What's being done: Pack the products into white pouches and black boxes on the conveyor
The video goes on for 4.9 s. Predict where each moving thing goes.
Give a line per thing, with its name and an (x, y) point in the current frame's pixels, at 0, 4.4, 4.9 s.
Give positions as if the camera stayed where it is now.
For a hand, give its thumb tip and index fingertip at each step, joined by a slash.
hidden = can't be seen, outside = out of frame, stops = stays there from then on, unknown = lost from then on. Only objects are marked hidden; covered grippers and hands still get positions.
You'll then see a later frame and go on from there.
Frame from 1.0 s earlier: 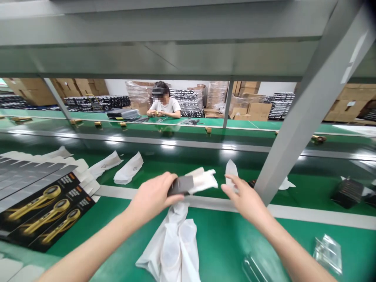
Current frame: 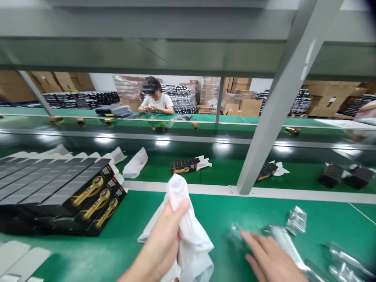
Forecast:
product in white pouch: hidden (197, 237) (206, 239)
left hand: (189, 198)/(186, 192) (202, 219)/(204, 226) (207, 224)/(207, 230)
right hand: (249, 250)/(241, 227) (254, 240)/(248, 242) (260, 230)/(261, 226)

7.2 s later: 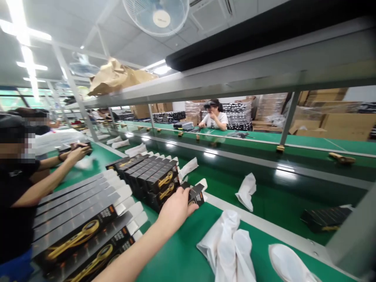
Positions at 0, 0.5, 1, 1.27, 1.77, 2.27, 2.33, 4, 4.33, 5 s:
black product box: (193, 196) (244, 265) outside (235, 176) (243, 182) stops
black product box: hidden (177, 199) (177, 199) (177, 199) (177, 199) (177, 199) (177, 199) (189, 203) (215, 220) (251, 280)
product in white pouch: hidden outside outside (253, 177) (264, 182) stops
product in white pouch: (247, 191) (247, 191) (247, 191) (271, 192) (262, 207) (253, 246) (261, 256) hidden (265, 221) (288, 272)
clear plastic accessory packet: hidden hidden hidden outside outside outside outside hidden (272, 228) outside
left hand: (198, 205)/(194, 191) outside/(237, 247) outside/(262, 265) (233, 184)/(231, 175) (262, 200)/(265, 214) (250, 220)/(251, 219) (257, 230)/(257, 227) (190, 208)/(185, 198) (216, 228)/(209, 211) outside/(248, 262)

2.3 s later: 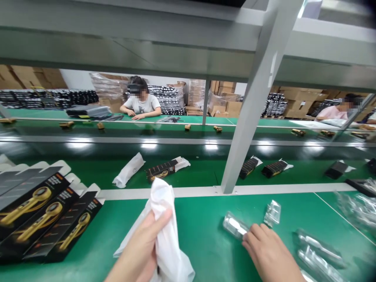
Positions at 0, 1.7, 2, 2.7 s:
black product box: (72, 227) (99, 220) (134, 220) (165, 255)
product in white pouch: (167, 231) hidden (173, 202) (186, 236)
clear plastic accessory packet: (237, 227) hidden (180, 199) (187, 235)
left hand: (170, 207)/(173, 203) (97, 227)/(88, 217) (132, 230)/(123, 216) (165, 275)/(162, 242)

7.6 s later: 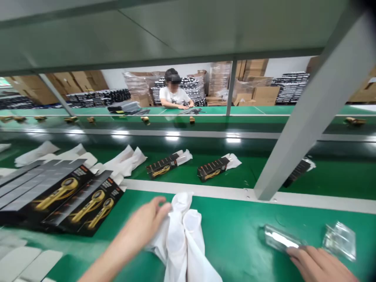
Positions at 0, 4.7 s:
left hand: (170, 202)/(168, 199) outside/(203, 253)

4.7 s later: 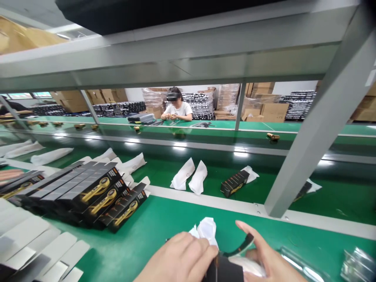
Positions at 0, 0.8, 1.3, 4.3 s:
black product box: (223, 269) (174, 169) stops
product in white pouch: (198, 178) (212, 181) (205, 213) (260, 267)
clear plastic accessory packet: (301, 265) (301, 265) (295, 262) (263, 264)
left hand: outside/(219, 253) (200, 173)/(200, 179) (204, 188)/(206, 186) outside/(207, 243)
right hand: (237, 269)/(235, 221) (213, 196)/(207, 191) outside (257, 264)/(249, 258)

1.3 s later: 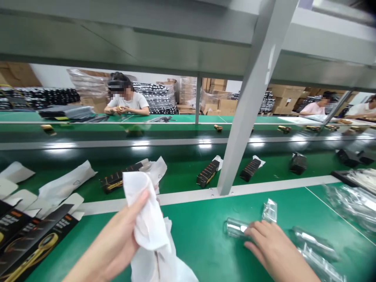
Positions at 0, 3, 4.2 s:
product in white pouch: (148, 223) (195, 261) (197, 246)
clear plastic accessory packet: (238, 230) (209, 248) (200, 242)
left hand: (151, 194)/(156, 190) outside/(151, 256) unknown
right hand: (249, 240)/(249, 242) (198, 255)/(197, 249) (195, 255)/(185, 229)

